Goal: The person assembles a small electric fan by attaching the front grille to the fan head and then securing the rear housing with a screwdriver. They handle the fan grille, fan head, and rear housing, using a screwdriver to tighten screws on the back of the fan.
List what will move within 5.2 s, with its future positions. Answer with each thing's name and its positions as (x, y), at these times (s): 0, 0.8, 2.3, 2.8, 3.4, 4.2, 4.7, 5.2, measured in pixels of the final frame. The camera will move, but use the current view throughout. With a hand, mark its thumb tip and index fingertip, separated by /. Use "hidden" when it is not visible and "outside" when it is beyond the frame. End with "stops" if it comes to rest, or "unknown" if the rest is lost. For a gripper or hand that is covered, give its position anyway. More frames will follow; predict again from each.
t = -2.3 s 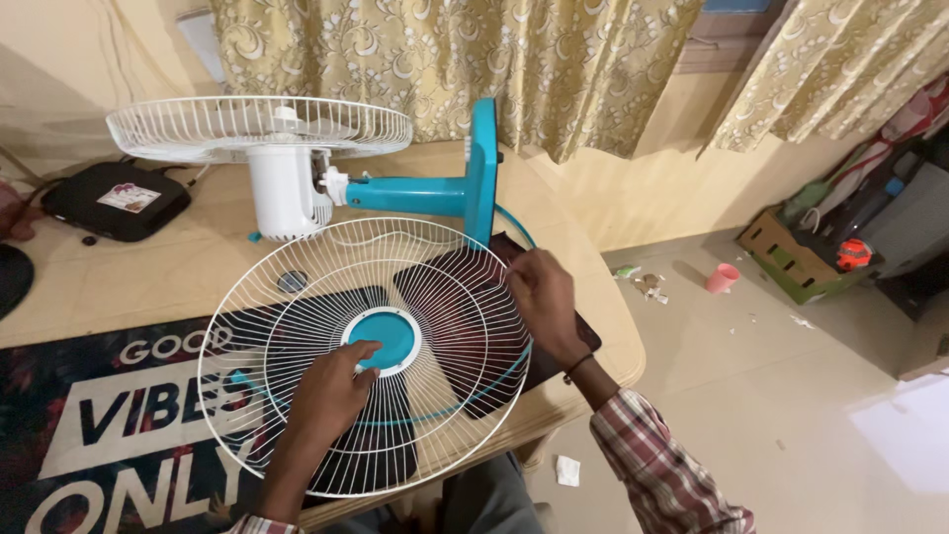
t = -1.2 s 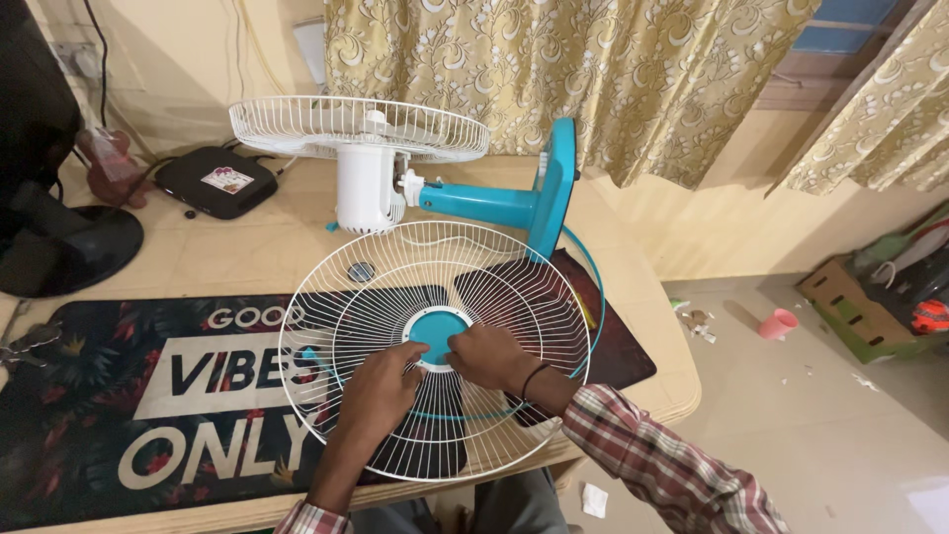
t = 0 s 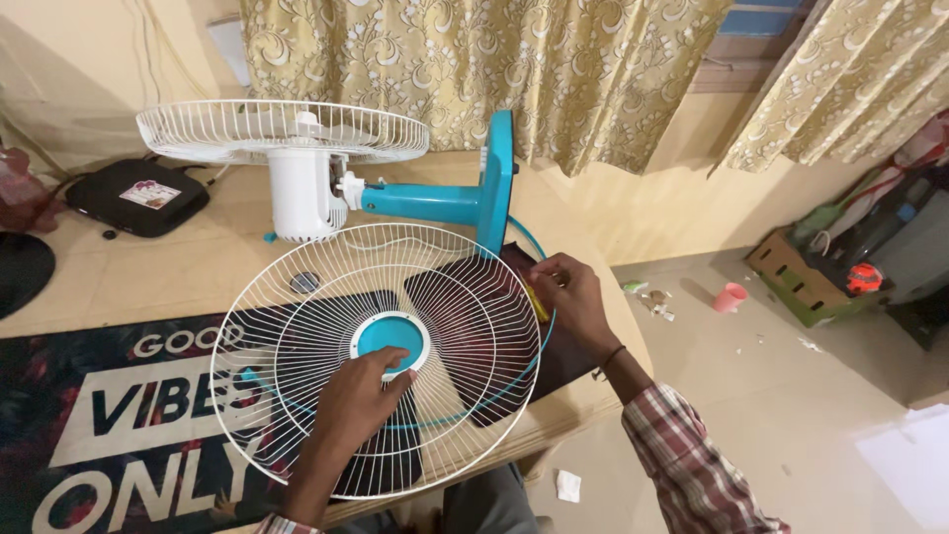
white wire fan grille: (387, 349) (389, 347) (388, 346) (386, 347) (385, 347) (384, 349) (376, 336) (370, 320)
left hand: (414, 373)/(404, 355) (397, 379)/(385, 359) (369, 389)/(364, 367) (362, 388)/(356, 368) (370, 381)/(362, 362) (357, 374)/(352, 360) (309, 364)/(304, 353) (208, 452)/(188, 448)
right hand: (539, 278)/(536, 277) (520, 293)/(519, 277) (440, 335)/(437, 323) (414, 404)/(410, 372) (443, 525)/(406, 445) (444, 474)/(424, 469) (440, 468)/(423, 464) (442, 461)/(424, 454)

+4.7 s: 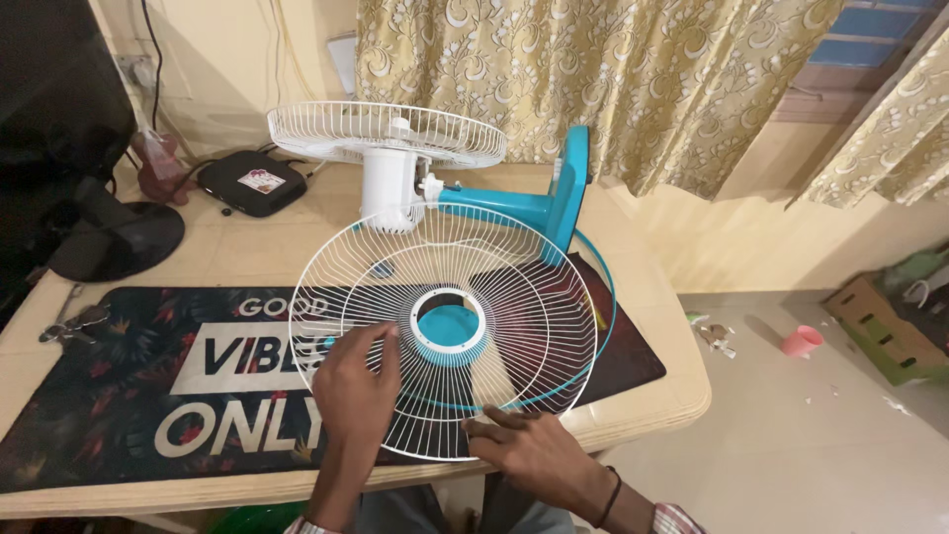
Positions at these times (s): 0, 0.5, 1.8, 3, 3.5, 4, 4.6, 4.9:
white wire fan grille: (446, 322) (444, 306) (443, 311) (422, 308) (414, 309) (398, 304) (316, 306) (267, 290)
round teal grille cap: (449, 334) (449, 334) (434, 331) (301, 301) (296, 311) stops
left hand: (392, 335)/(388, 325) (301, 400)/(286, 394) (434, 383)/(401, 342) (333, 318)/(267, 278) (322, 316)/(270, 292) (267, 425)/(298, 400) (280, 445)/(235, 432) (232, 410)/(188, 412)
right hand: (493, 452)/(478, 444) (497, 444)/(481, 435) (506, 448)/(496, 442) (486, 441)/(476, 437) (482, 438)/(469, 433) (466, 436)/(449, 429) (423, 419)/(402, 387) (449, 399)/(417, 370)

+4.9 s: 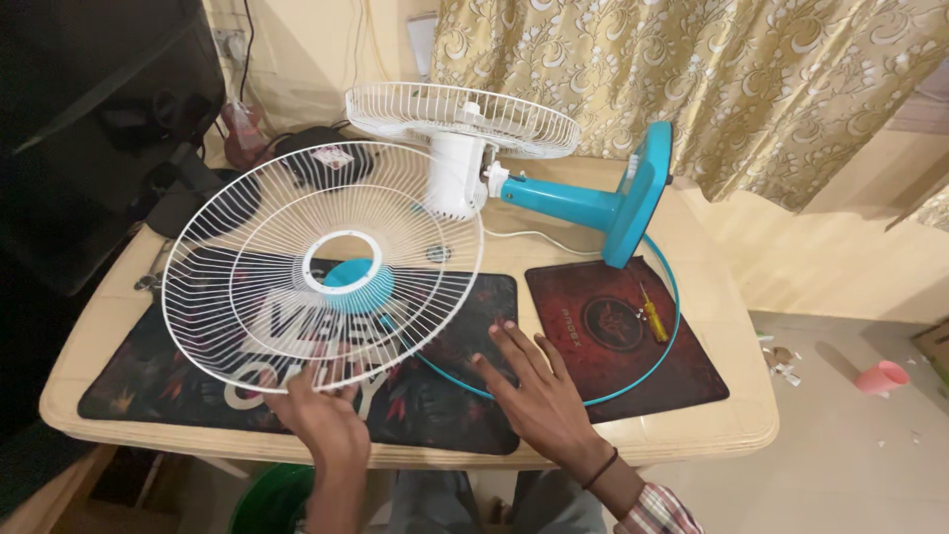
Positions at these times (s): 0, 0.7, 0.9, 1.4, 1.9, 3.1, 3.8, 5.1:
left hand: (304, 370)/(264, 367) (296, 330)/(277, 341) (297, 328)/(273, 353) (316, 356)/(321, 352) (462, 349)/(469, 337) (584, 294)/(559, 242) (643, 274)/(594, 218) (589, 296)/(571, 249)
right hand: (506, 389)/(478, 357) (516, 395)/(509, 355) (519, 384)/(514, 348) (554, 342)/(557, 306) (623, 271)/(658, 228) (600, 252)/(644, 223) (700, 158)/(665, 153) (680, 194)/(653, 217)

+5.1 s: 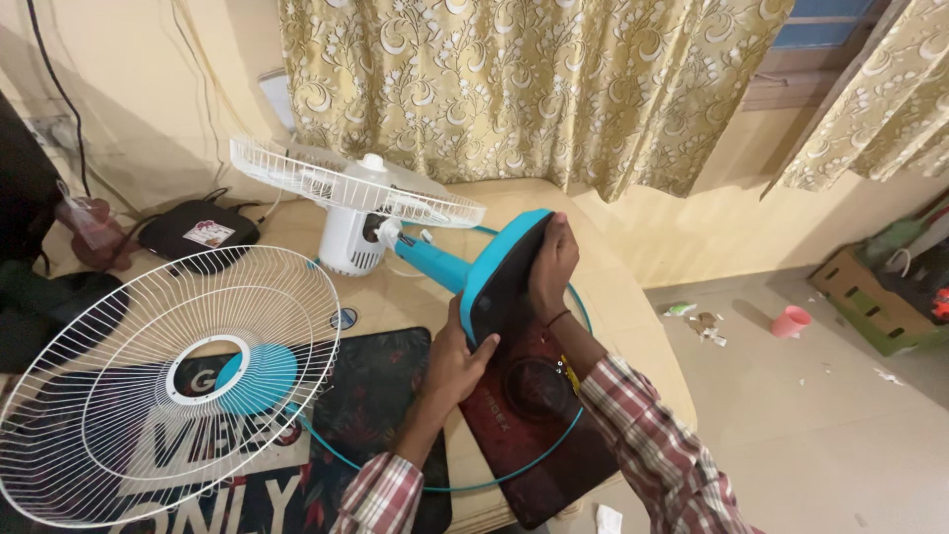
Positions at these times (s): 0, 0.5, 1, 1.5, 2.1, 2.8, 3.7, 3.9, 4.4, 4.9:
teal and white table fan body: (434, 264) (407, 275) (386, 295) (388, 294) (403, 296) (390, 301) (380, 301) (375, 300) (382, 301) (373, 283)
yellow-handled screwdriver: (568, 369) (568, 369) (568, 369) (573, 367) (577, 366) (577, 348) (495, 398) (470, 398) (450, 386) (442, 382)
left hand: (495, 338)/(468, 290) (440, 365)/(421, 296) (388, 396)/(373, 332) (389, 394)/(367, 348) (406, 386)/(359, 338) (392, 368)/(339, 306) (405, 351)/(392, 301) (408, 352)/(391, 306) (407, 348)/(387, 305) (382, 318)/(378, 288)
right hand: (562, 215)/(544, 240) (527, 262)/(514, 273) (491, 317)/(483, 312) (525, 346)/(534, 322) (583, 378)/(592, 376) (595, 363)/(596, 344) (515, 417)/(515, 387) (500, 417)/(493, 386) (481, 409)/(474, 377) (472, 401)/(467, 374)

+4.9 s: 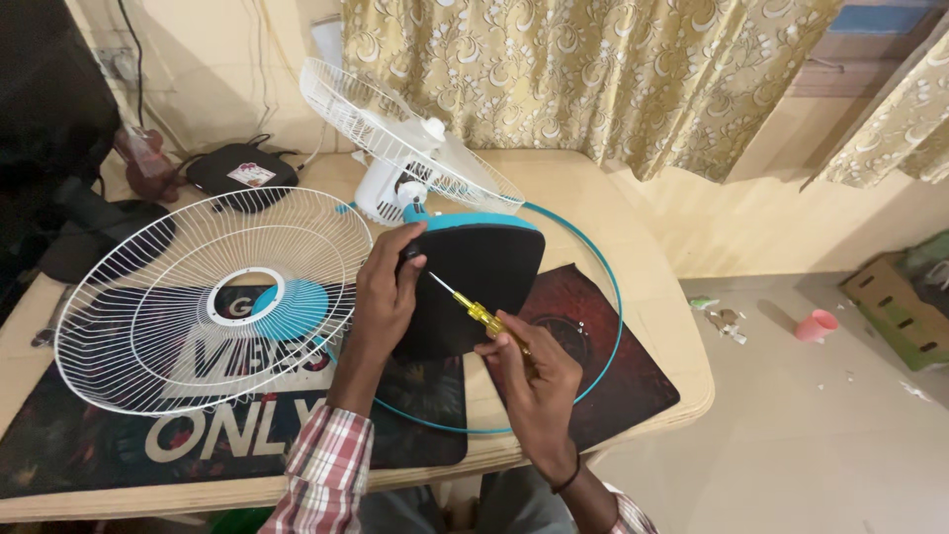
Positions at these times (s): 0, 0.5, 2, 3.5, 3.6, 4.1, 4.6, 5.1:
yellow-handled screwdriver: (477, 311) (472, 313) (472, 306) (469, 283) (469, 286) (464, 287) (462, 287) (450, 283)
left hand: (420, 255)/(419, 226) (443, 270)/(442, 239) (438, 256)/(431, 225) (442, 246)/(433, 213) (443, 245)/(432, 214) (444, 248)/(434, 216) (444, 249)/(435, 215) (439, 243)/(432, 210)
right hand: (501, 336)/(498, 312) (492, 340)/(497, 312) (491, 329)/(502, 300) (487, 304)/(492, 283) (487, 305)/(495, 283) (479, 311)/(489, 290) (474, 311)/(483, 289) (479, 327)/(465, 289)

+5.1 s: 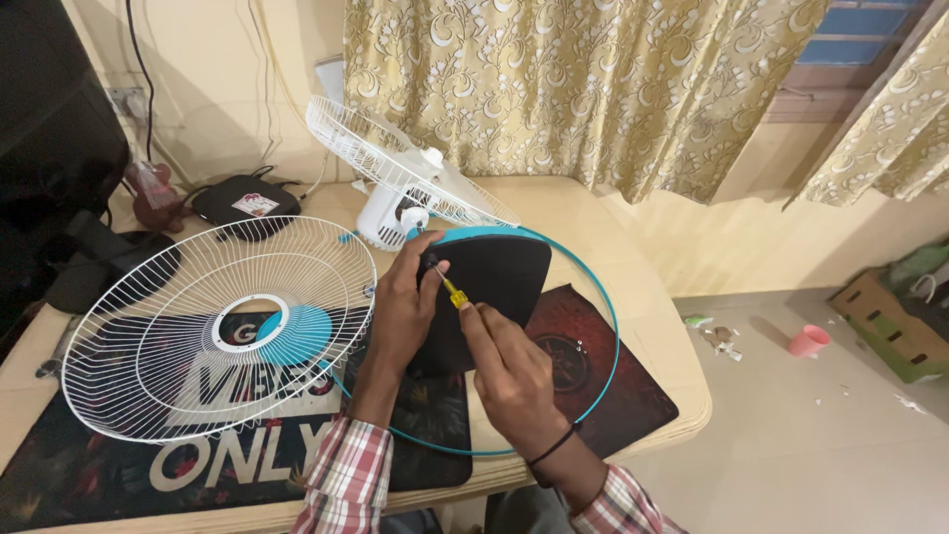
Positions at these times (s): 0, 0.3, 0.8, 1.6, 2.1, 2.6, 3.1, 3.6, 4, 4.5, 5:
yellow-handled screwdriver: (458, 298) (465, 300) (479, 299) (470, 303) (461, 299) (460, 297) stops
right hand: (484, 341)/(471, 305) (479, 341)/(468, 315) (491, 316)/(505, 284) (482, 333)/(474, 314) (466, 327)/(482, 302) (475, 335)/(464, 310) (466, 328)/(479, 301) (471, 332)/(462, 311) (453, 348)/(451, 317) (469, 322)/(473, 291) (470, 336)/(460, 305)

